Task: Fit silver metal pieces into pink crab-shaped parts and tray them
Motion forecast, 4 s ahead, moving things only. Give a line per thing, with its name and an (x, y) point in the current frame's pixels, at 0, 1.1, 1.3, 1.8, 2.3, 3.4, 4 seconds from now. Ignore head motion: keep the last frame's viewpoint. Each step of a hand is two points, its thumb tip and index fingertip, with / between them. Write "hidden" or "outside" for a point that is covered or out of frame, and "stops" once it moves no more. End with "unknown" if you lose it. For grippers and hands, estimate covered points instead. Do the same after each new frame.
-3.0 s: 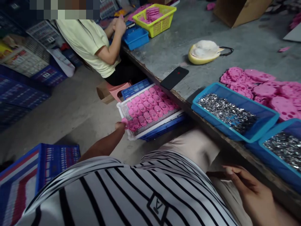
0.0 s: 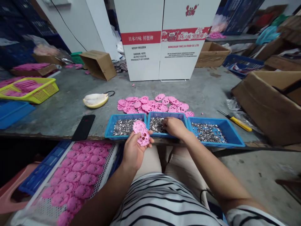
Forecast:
pink crab-shaped plastic part: (141, 132) (158, 127) (157, 128) (157, 128) (163, 131) (156, 131) (153, 130)
left hand: (144, 132)/(143, 126) (171, 134)/(162, 127) (171, 134)/(161, 128) (169, 133)/(160, 127) (164, 132)/(163, 119) (156, 130)/(158, 126) (160, 133)/(155, 126)
right hand: (165, 127)/(163, 128) (172, 133)/(170, 132) (170, 133)/(167, 132) (170, 131)/(171, 135) (167, 134)/(168, 140) (172, 124)/(168, 125) (172, 123)/(168, 123)

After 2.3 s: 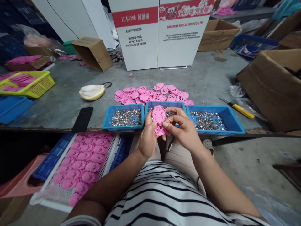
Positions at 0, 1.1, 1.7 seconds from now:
pink crab-shaped plastic part: (159, 119) (152, 120) (149, 119)
left hand: (160, 120)/(160, 108) (152, 119)/(155, 115) (156, 122)/(152, 115)
right hand: (164, 123)/(165, 128) (171, 114)/(167, 115) (170, 112)/(166, 112)

